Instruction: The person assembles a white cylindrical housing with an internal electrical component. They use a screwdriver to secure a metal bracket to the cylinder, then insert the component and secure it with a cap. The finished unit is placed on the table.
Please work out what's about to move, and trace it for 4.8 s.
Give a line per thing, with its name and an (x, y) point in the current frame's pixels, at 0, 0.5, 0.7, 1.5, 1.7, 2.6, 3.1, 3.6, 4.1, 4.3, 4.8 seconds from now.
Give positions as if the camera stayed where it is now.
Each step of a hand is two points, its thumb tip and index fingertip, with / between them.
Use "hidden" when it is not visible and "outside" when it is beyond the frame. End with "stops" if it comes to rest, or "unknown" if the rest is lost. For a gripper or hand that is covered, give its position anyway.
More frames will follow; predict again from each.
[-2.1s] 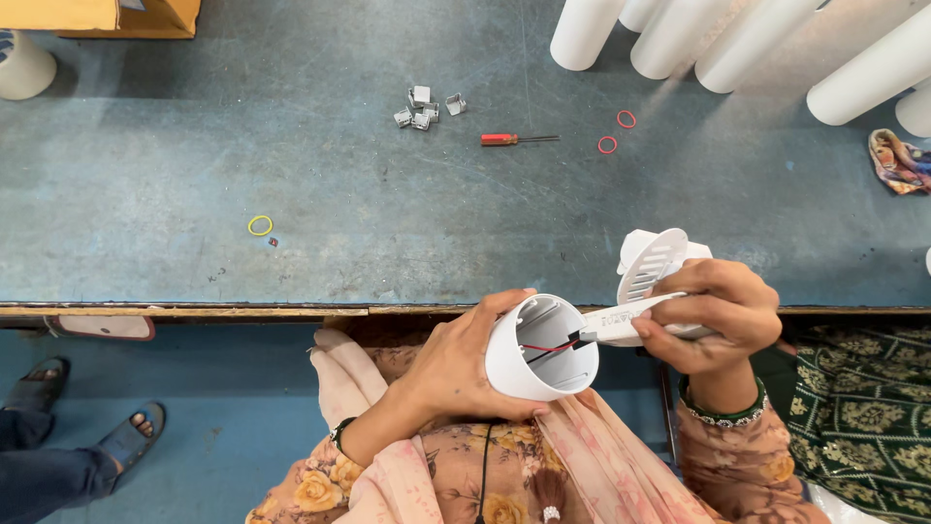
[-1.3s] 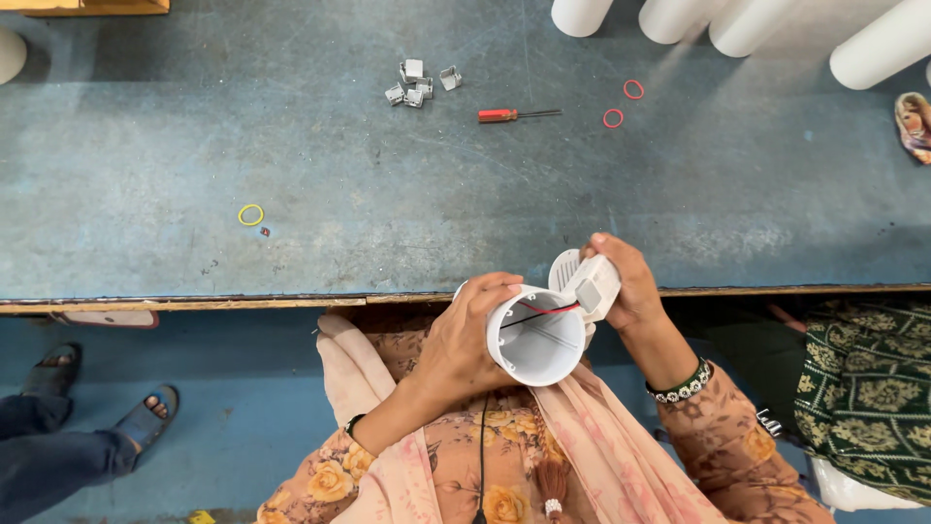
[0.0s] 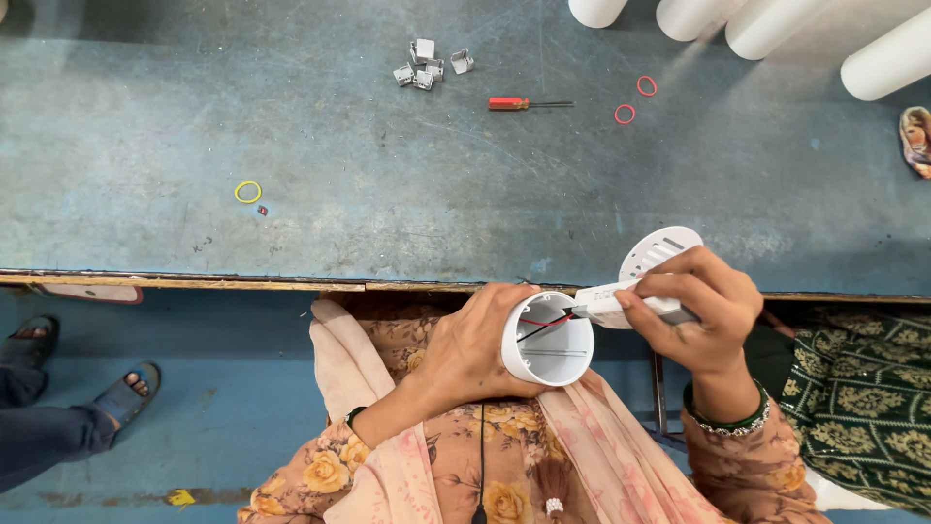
white cylindrical housing: (544, 338) (562, 324) (564, 316) (629, 228) (610, 218) (605, 221) (617, 246) (601, 255) (594, 254) (604, 258) (607, 254)
white driver box with vented cap and mount: (643, 291) (658, 273) (656, 268) (666, 260) (670, 270) (687, 262) (707, 276) (696, 282) (709, 291) (714, 287) (724, 291)
left hand: (549, 386)/(533, 288) (559, 383)/(544, 273) (560, 378)/(548, 268) (619, 270)/(678, 197) (596, 263)/(662, 194) (595, 260)/(630, 185) (615, 292)/(666, 228) (598, 298)/(664, 252) (597, 296)/(652, 245) (609, 310)/(653, 236) (613, 304)/(654, 233)
right hand: (620, 287)/(643, 284) (624, 267)/(648, 263) (617, 273)/(642, 265) (710, 209)/(686, 226) (711, 229)/(687, 245) (738, 224)/(700, 231) (747, 230)/(714, 245) (723, 234)/(702, 253) (726, 280)/(703, 273) (731, 275)/(708, 273) (724, 297)/(710, 288)

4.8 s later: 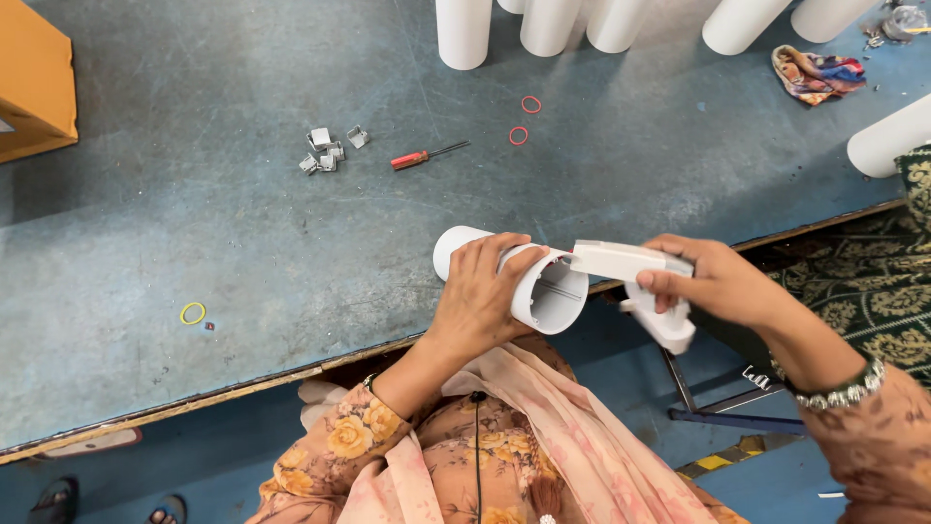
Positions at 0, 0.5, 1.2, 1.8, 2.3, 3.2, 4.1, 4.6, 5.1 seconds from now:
white cylindrical housing: (512, 277) (523, 284) (526, 277) (522, 283) (530, 284) (542, 288) (547, 276) (545, 276) (596, 176)
white driver box with vented cap and mount: (640, 274) (645, 275) (651, 262) (614, 261) (630, 258) (637, 268) (593, 226) (603, 210) (674, 143)
left hand: (540, 319)/(539, 247) (542, 332)/(546, 259) (534, 327)/(546, 242) (524, 325)/(527, 238) (528, 337)/(528, 233) (540, 343)/(524, 235) (551, 331)/(519, 226) (548, 332)/(523, 221) (609, 204)/(601, 101)
right hand: (639, 280)/(630, 273) (644, 296)/(647, 267) (670, 262)/(644, 250) (654, 243)/(599, 247) (656, 256)/(623, 247) (639, 295)/(651, 240) (572, 241)/(560, 178) (580, 211)/(575, 165) (692, 117)/(682, 102)

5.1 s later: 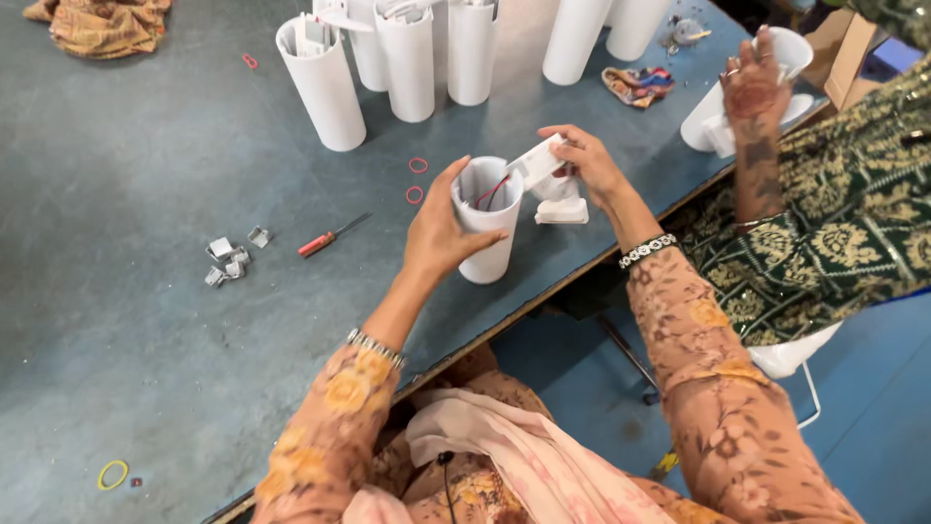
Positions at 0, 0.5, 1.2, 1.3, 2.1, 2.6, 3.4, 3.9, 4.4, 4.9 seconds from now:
white cylindrical housing: (486, 218) (497, 145) (499, 125) stops
white driver box with vented cap and mount: (547, 172) (541, 148) stops
bunch of small metal brackets: (231, 259) (231, 259) (231, 259) (231, 259) (231, 259) (271, 274) (337, 298) (351, 290) (327, 308) (327, 308)
left hand: (503, 239)/(466, 157) (517, 159)/(467, 87) (537, 148)/(570, 152) (605, 355)/(623, 331) (229, 305)/(172, 301) (333, 233)/(311, 231) (352, 290)/(335, 281) (361, 284)/(345, 266) (359, 172)/(317, 132) (288, 111)/(254, 93)
right hand: (552, 148)/(541, 137) (542, 231)/(537, 229) (527, 252)/(534, 255) (526, 255)/(534, 259) (523, 269)/(530, 272) (532, 275)/(540, 280) (538, 449)/(543, 467) (474, 279)/(457, 277) (514, 228)/(516, 229) (516, 225)/(520, 225)

